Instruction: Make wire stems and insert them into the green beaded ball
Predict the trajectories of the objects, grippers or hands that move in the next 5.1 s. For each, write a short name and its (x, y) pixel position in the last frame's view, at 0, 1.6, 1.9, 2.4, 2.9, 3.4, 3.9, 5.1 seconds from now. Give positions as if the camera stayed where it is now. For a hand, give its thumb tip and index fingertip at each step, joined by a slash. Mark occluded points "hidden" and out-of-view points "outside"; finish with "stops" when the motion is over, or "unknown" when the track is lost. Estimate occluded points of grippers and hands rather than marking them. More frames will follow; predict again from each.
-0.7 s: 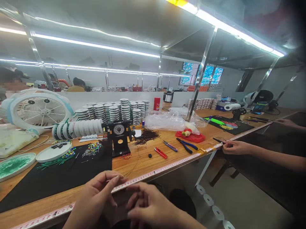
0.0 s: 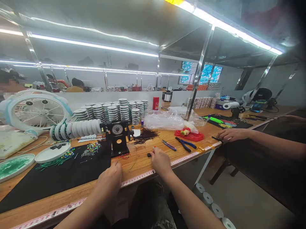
thin black wire stem: (127, 167) (88, 190) (101, 194) (111, 191) (111, 179) (106, 189) (109, 186) (111, 187)
left hand: (116, 169)/(119, 174) (90, 189)/(88, 196) (104, 205)/(103, 213) (114, 219)/(112, 228) (115, 203)/(112, 216) (109, 198)/(110, 200) (110, 197)/(111, 199) (112, 198)/(112, 203)
right hand: (153, 152)/(153, 154) outside (102, 205)/(104, 208) (105, 211)/(106, 216) (112, 191)/(112, 195) (113, 206)/(116, 214) (116, 208)/(116, 217) (118, 211)/(120, 220)

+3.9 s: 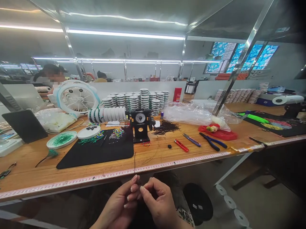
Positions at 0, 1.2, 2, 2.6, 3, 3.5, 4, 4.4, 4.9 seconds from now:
thin black wire stem: (135, 168) (137, 169) (137, 169) (139, 170) (139, 169) (137, 173) (138, 172) (138, 172) (157, 164)
left hand: (135, 177)/(137, 180) (137, 179)/(138, 183) (144, 181)/(139, 194) (145, 183)/(141, 199) (145, 185)/(141, 198) (142, 187)/(136, 202) (141, 188)/(135, 205) (140, 187)/(133, 204) (148, 187)/(146, 186)
right hand: (142, 188)/(142, 195) (144, 191)/(145, 199) (148, 190)/(151, 198) (147, 188)/(150, 199) (148, 189)/(150, 201) (143, 192)/(147, 201) (138, 197)/(143, 203) (140, 198)/(142, 204) (152, 180)/(156, 188)

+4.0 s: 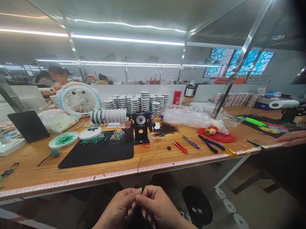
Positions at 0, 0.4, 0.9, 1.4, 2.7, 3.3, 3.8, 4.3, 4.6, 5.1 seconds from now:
thin black wire stem: (138, 172) (138, 172) (156, 164) (160, 171) (151, 176) (150, 177) (148, 159) (145, 160) (149, 163) (146, 165)
short red wire: (146, 146) (146, 146) (146, 146) hidden (146, 142) (142, 143) (145, 167) (142, 173) stops
left hand: (141, 188)/(135, 204) (140, 186)/(133, 203) (148, 186)/(146, 186) (150, 144)/(150, 147) (145, 139)/(147, 136) (140, 144)/(141, 144) (142, 172)/(141, 168) (141, 176)/(141, 182) (141, 173)/(142, 177) (143, 178)/(144, 185)
right hand: (138, 196)/(142, 202) (140, 197)/(142, 203) (152, 179)/(156, 187) (158, 189)/(162, 198) (149, 202)/(154, 207) (149, 200)/(155, 206) (145, 171)/(144, 177) (143, 172)/(142, 177) (146, 168)/(145, 174) (143, 171)/(140, 178)

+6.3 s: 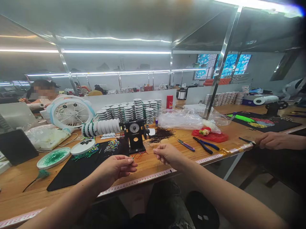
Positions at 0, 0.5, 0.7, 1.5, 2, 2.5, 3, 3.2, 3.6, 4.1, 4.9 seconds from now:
thin black wire stem: (136, 158) (142, 158) (143, 157) (141, 155) (138, 152) (137, 153) (136, 155) stops
left hand: (135, 160)/(133, 162) (142, 161)/(142, 161) (143, 159)/(142, 159) (139, 155)/(142, 155) (136, 155)/(139, 154) (135, 155)/(137, 154) (136, 154)/(141, 156) (135, 154)/(140, 155) (136, 155)/(140, 155) (137, 155)/(142, 157) (136, 156)/(140, 156)
right hand: (151, 150)/(155, 154) (141, 185)/(142, 191) (138, 191)/(139, 198) (136, 170)/(134, 169) (134, 176)/(134, 175) (130, 173)/(131, 173) (133, 160)/(131, 166) (134, 157)/(131, 163) stops

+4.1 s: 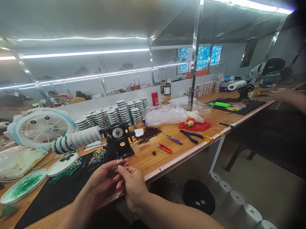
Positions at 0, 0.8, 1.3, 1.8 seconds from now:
thin black wire stem: (121, 162) (122, 162) (129, 153) (126, 156)
right hand: (119, 165)/(117, 171) (119, 166)/(117, 173) (131, 148)/(132, 152) (125, 154)/(127, 158)

